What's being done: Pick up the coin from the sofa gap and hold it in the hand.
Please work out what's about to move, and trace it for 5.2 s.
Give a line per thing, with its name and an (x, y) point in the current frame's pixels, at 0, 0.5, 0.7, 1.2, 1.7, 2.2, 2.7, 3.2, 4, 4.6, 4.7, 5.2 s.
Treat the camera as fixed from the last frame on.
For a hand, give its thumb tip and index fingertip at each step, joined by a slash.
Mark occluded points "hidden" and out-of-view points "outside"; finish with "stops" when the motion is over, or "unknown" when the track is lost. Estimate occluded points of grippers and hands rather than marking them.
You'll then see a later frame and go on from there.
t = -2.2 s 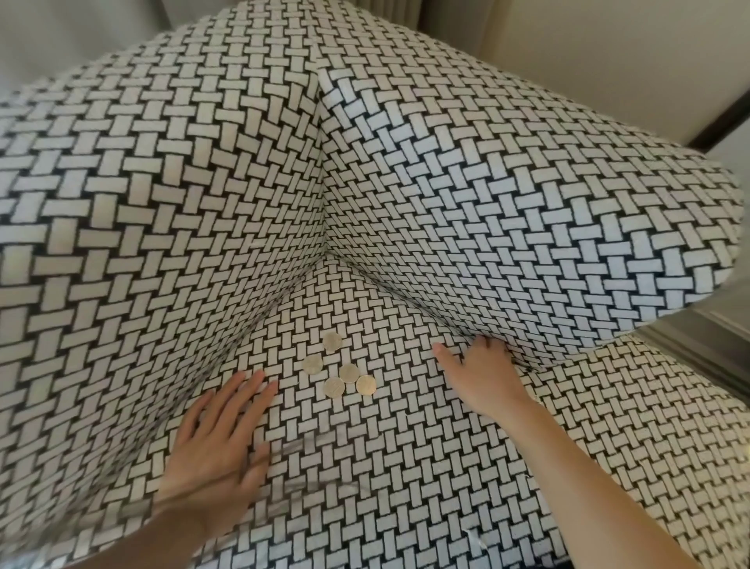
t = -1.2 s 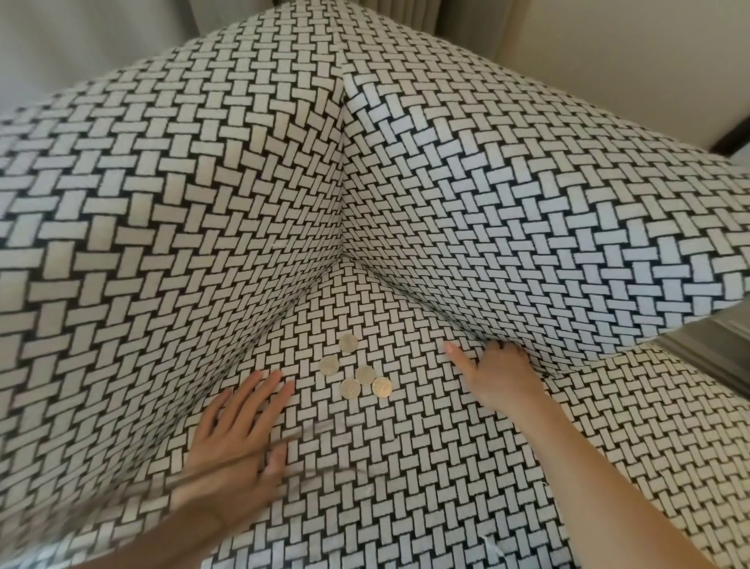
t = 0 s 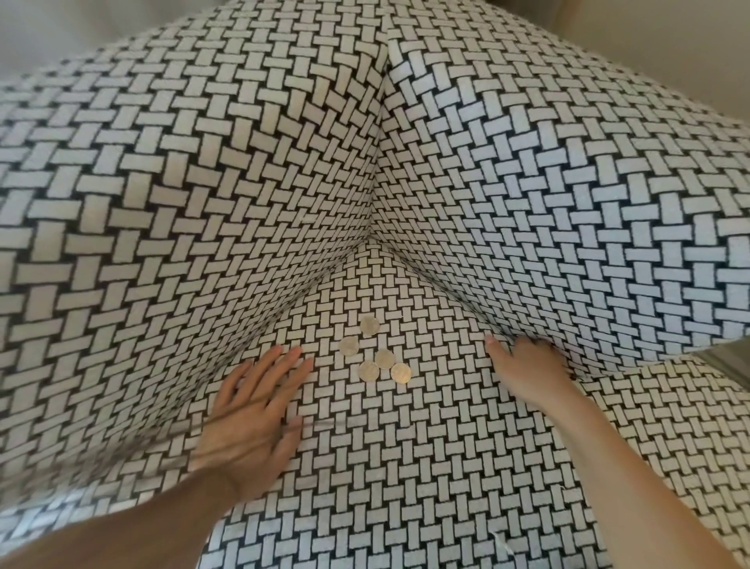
right hand: (487, 336)/(519, 332) (485, 345)/(509, 335) (488, 340)/(522, 340) (491, 333)/(524, 348) (475, 338)/(513, 336) (443, 359)/(452, 326) (450, 334)/(439, 306) (441, 295)/(461, 289) (437, 321)/(473, 305) (444, 304)/(478, 310) stops

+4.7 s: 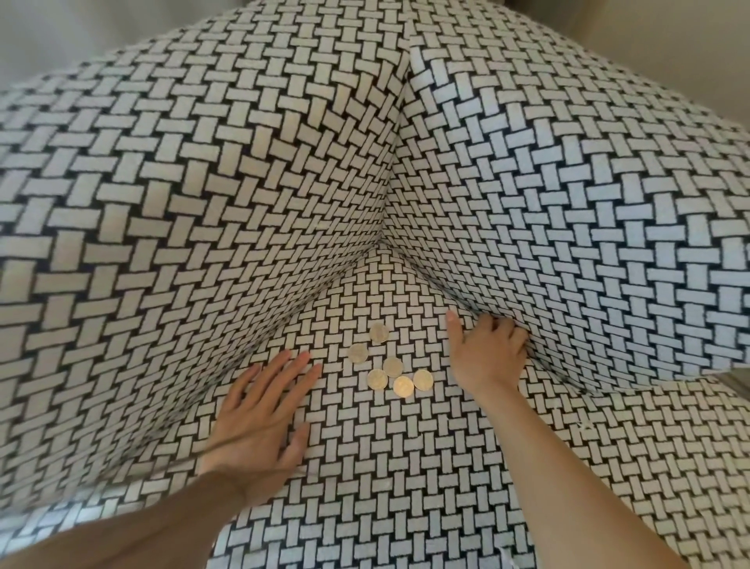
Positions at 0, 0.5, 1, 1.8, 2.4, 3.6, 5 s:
silver coin: (376, 380) (376, 380) (376, 380) (376, 380) hidden hidden (614, 549)
silver coin: hidden hidden (460, 323) (471, 439) hidden outside hidden
left hand: (304, 420)/(312, 366) (305, 417)/(312, 365) (306, 419)/(312, 366) (314, 422)/(316, 356) (372, 436)/(430, 375) (334, 453)/(357, 410) (398, 439)/(421, 395)
right hand: (453, 313)/(485, 319) (453, 315)/(488, 315) (457, 334)/(463, 315) (477, 428)/(471, 423) (703, 551)/outside outside/(631, 502) (696, 550)/(595, 483)

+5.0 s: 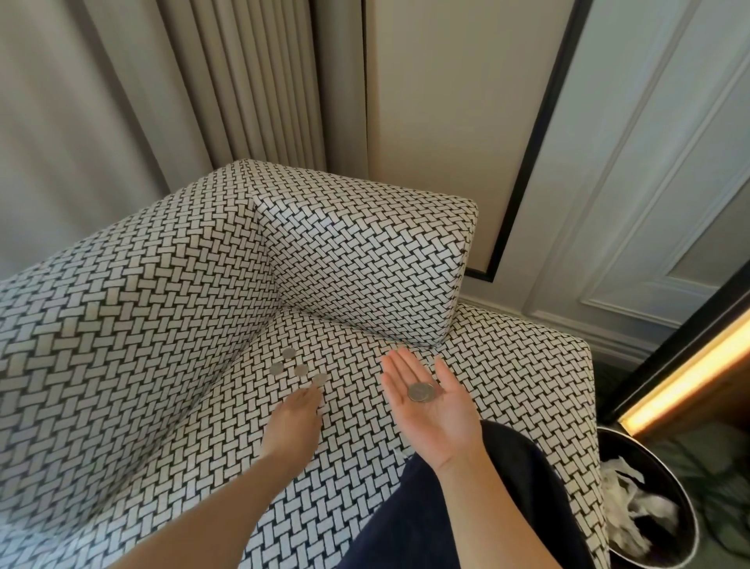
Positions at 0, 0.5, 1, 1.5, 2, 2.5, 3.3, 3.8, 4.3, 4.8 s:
silver coin: hidden (306, 400) (424, 399) (421, 399) (417, 400) (419, 401) hidden hidden hidden hidden
silver coin: (320, 379) (320, 379) (320, 379) (321, 379) (323, 378) (325, 378) (407, 404) (402, 403) (406, 404) (415, 402)
left hand: (313, 411)/(321, 377) (296, 389)/(300, 374) (439, 373)/(440, 343) (329, 378)/(341, 358) (307, 400)/(321, 385) (313, 373)/(323, 372) (360, 357)/(356, 338) (297, 394)/(283, 364) (277, 444)/(286, 423) (368, 352)/(376, 358)
right hand: (430, 359)/(391, 355) (440, 367)/(407, 353) (428, 369)/(396, 355) (427, 367)/(392, 355) (420, 368)/(387, 358) (422, 371)/(388, 364) (410, 370)/(371, 368) (401, 368)/(363, 365) (413, 366)/(370, 367) (421, 370)/(382, 364)

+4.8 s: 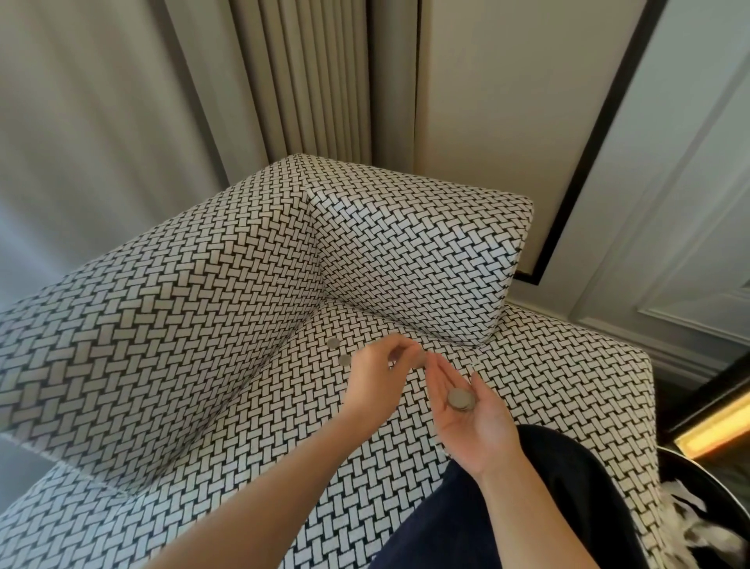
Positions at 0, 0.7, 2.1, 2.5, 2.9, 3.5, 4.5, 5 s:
silver coin: (346, 360) hidden hidden hidden (434, 415) (433, 416) hidden hidden
left hand: (417, 346)/(424, 353) (401, 341)/(411, 329) (401, 398)/(404, 408) (438, 397)/(443, 398) (354, 372)/(338, 351) (333, 379)/(345, 357) (445, 402)/(451, 392) (405, 391)/(397, 363)
right hand: (470, 368)/(430, 359) (456, 369)/(420, 361) (437, 382)/(414, 372) (431, 386)/(404, 382) (431, 383)/(404, 380) (433, 384)/(406, 380) (438, 384)/(410, 386) (443, 383)/(405, 385)

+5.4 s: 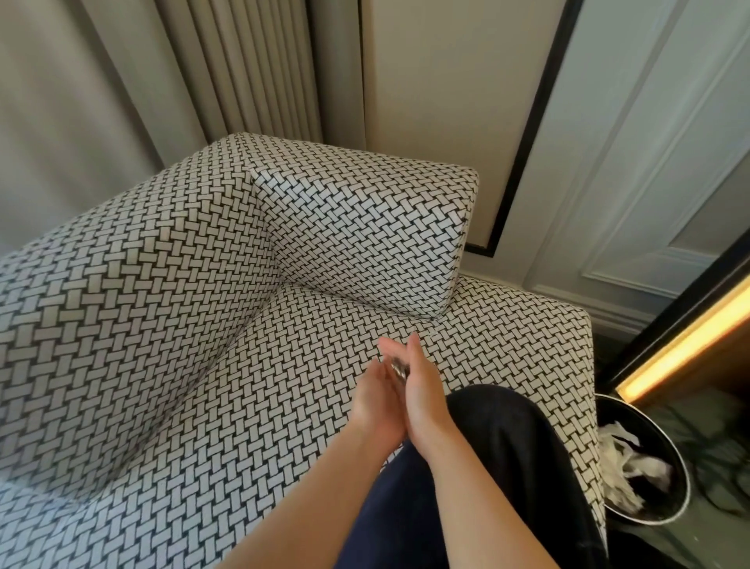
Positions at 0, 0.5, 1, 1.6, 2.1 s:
right hand: (407, 333)/(369, 336) (401, 324)/(372, 329) (473, 315)/(446, 303) (467, 281)/(445, 268) (456, 272)/(433, 261)

